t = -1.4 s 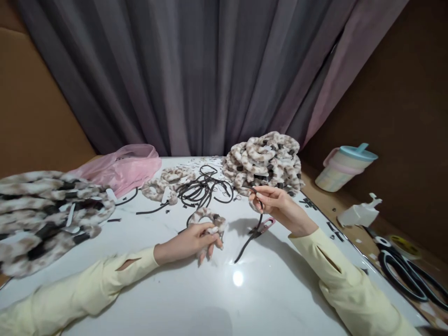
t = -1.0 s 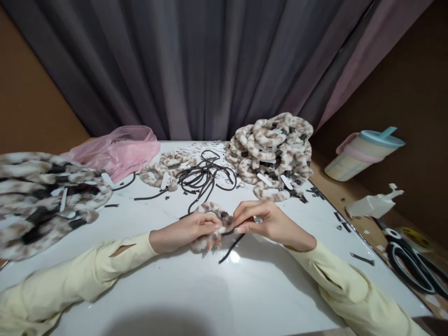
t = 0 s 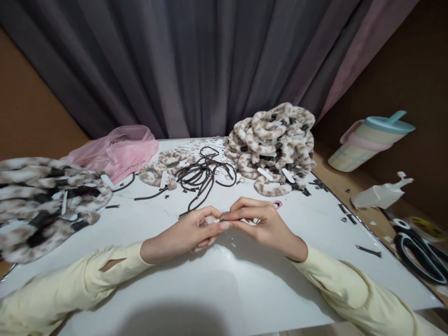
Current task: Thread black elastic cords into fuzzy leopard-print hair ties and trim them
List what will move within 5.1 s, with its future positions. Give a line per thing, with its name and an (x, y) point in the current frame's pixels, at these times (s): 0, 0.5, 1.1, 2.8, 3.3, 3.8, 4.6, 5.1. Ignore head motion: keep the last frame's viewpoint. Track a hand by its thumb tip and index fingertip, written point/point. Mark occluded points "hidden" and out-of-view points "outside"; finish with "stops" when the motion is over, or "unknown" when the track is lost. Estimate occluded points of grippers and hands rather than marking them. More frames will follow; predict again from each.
fuzzy leopard-print hair tie: (212, 222) (218, 220) (217, 230) hidden hidden (219, 208) (205, 227) (205, 226)
black elastic cord: (227, 219) (227, 224) (230, 231) hidden hidden hidden (222, 226) (231, 213)
left hand: (229, 222)/(224, 229) (222, 226)/(215, 227) (209, 246)/(226, 247) unknown
right hand: (227, 222)/(220, 222) (246, 224)/(226, 223) (233, 212)/(220, 211) (157, 267)/(168, 246) (143, 262)/(158, 256) (156, 225)/(169, 232) (227, 221)/(224, 225) (237, 209)/(234, 217)

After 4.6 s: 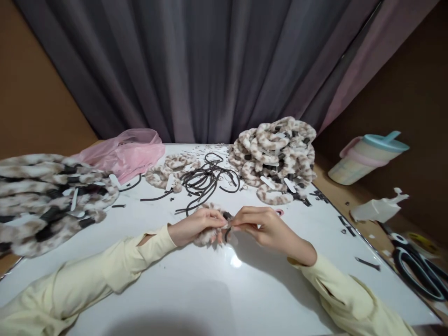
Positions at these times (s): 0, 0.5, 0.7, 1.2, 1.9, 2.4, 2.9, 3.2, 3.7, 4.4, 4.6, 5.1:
fuzzy leopard-print hair tie: (211, 231) (210, 230) (210, 231) (211, 231) (220, 221) (217, 215) (216, 215) (218, 219) (215, 226) (213, 231) (213, 230) (216, 229)
black elastic cord: (227, 231) (237, 219) (230, 222) (244, 217) (244, 217) (245, 220) (244, 224) (243, 226) (238, 223) stops
left hand: (230, 223)/(225, 228) (229, 220)/(225, 221) (229, 217)/(225, 220) (229, 215)/(223, 219) (232, 225)/(228, 213) (230, 228)/(238, 221) (227, 231)/(237, 226) (227, 233)/(225, 223) (232, 213)/(229, 213) (231, 216)/(235, 222) (231, 219)/(232, 226) (232, 219)/(228, 228)
right hand: (233, 226)/(229, 230) (243, 215)/(239, 223) (234, 223)/(228, 222) (228, 221)/(224, 222) (236, 224)/(225, 226) (238, 226)/(226, 229) (238, 227)/(225, 234) (239, 233)/(224, 230) (238, 225)/(232, 212) (241, 229)/(224, 222) (241, 227)/(226, 222) (238, 226)/(225, 220)

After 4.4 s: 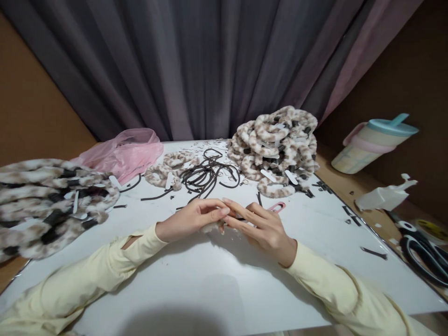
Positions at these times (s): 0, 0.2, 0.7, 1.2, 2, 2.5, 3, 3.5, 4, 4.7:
fuzzy leopard-print hair tie: (212, 227) (212, 226) (216, 225) (225, 229) (235, 223) (232, 223) (224, 230) (226, 226) (232, 221) (227, 225)
black elastic cord: (239, 218) (240, 218) (240, 218) (241, 220) (262, 208) (256, 213) (255, 214) (254, 213) (254, 211) (250, 216)
left hand: (230, 210)/(235, 216) (230, 214)/(232, 221) (231, 214)/(228, 222) (231, 221)/(236, 223) (230, 238)/(237, 237) (234, 243)/(245, 240) (232, 244)/(232, 240) (232, 245)/(235, 240) (234, 242)/(245, 240) (228, 237)/(228, 238)
right hand: (241, 223)/(223, 217) (241, 221)/(226, 217) (238, 220)/(224, 215) (236, 223)/(223, 217) (242, 237)/(229, 231) (242, 237)/(231, 236) (232, 243)/(226, 239) (234, 243)/(226, 236) (235, 240)/(227, 237) (232, 237)/(227, 233)

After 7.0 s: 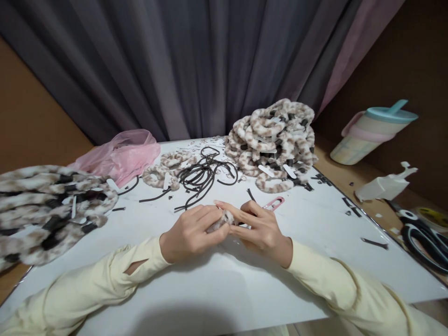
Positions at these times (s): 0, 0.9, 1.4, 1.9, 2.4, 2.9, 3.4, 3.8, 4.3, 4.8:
fuzzy leopard-print hair tie: (223, 221) (216, 212) (217, 208) (213, 208) (205, 219) (208, 239) (204, 237) (205, 237) (207, 236) (208, 225)
black elastic cord: (244, 222) (244, 224) (272, 216) (268, 215) (240, 203) (235, 196) (234, 191) (235, 190) (233, 198) (242, 208)
left hand: (223, 225)/(227, 230) (214, 202)/(217, 206) (219, 204)/(209, 207) (217, 195)/(217, 191) (222, 201)/(218, 211) (227, 215)/(218, 221) (224, 208)/(221, 216) (225, 214)/(224, 217) (223, 211)/(221, 214) (224, 213)/(227, 215)
right hand: (232, 224)/(223, 229) (237, 227)/(220, 226) (240, 249)/(223, 241) (242, 243)/(232, 237) (242, 196)/(234, 195) (232, 215)/(231, 217) (224, 216)/(219, 217) (228, 214)/(221, 218) (232, 209)/(222, 210) (229, 213)/(222, 204)

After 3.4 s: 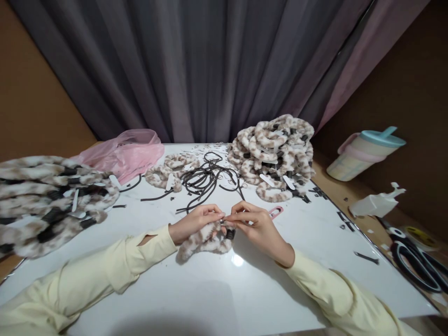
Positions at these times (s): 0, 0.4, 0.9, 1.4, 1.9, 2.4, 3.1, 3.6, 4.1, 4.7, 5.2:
fuzzy leopard-print hair tie: (206, 240) (208, 240) (209, 240) (211, 228) (214, 217) (231, 217) (237, 216) (246, 224) (218, 214) (228, 213) (233, 213)
black elastic cord: (238, 197) (239, 196) (236, 204) (245, 214) (246, 214) (250, 213) (243, 208) (247, 208) (237, 206) (238, 199) (239, 204)
left hand: (227, 213)/(224, 221) (228, 219)/(226, 221) (226, 215)/(223, 219) (228, 217)/(229, 220) (240, 189)/(236, 203) (242, 209)/(238, 211) (232, 214)/(233, 216) (229, 224)/(248, 223) (234, 194)/(230, 199) (229, 192)/(229, 193) (234, 193)/(235, 190)
right hand: (227, 221)/(222, 222) (231, 219)/(224, 223) (235, 215)/(225, 215) (233, 218)/(226, 208) (234, 215)/(230, 218) (238, 212)/(233, 210) (252, 209)/(239, 208) (247, 211)/(235, 209) (258, 213)/(237, 209) (238, 204)/(232, 193) (239, 206)/(243, 218)

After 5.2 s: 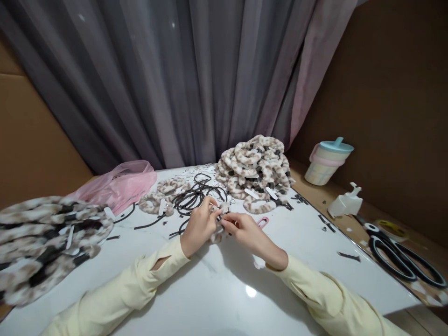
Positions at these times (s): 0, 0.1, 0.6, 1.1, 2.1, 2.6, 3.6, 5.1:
fuzzy leopard-print hair tie: (218, 229) (219, 229) (223, 216) (229, 221) (233, 233) (238, 228) (224, 214) (231, 206)
black elastic cord: (222, 219) (222, 223) (226, 228) (236, 243) (231, 228) (233, 219) (223, 207) (230, 211)
left hand: (218, 209)/(219, 207) (219, 210)/(220, 210) (218, 211)/(222, 213) (222, 223)/(231, 223) (233, 248)/(234, 250) (226, 236)/(236, 228) (224, 189)/(222, 200) (229, 197)/(230, 202)
right hand: (222, 221)/(227, 232) (226, 219)/(227, 228) (231, 215)/(229, 223) (250, 226)/(236, 227) (243, 246)/(234, 236) (239, 223)/(235, 229) (239, 208)/(231, 205) (246, 217)/(235, 216)

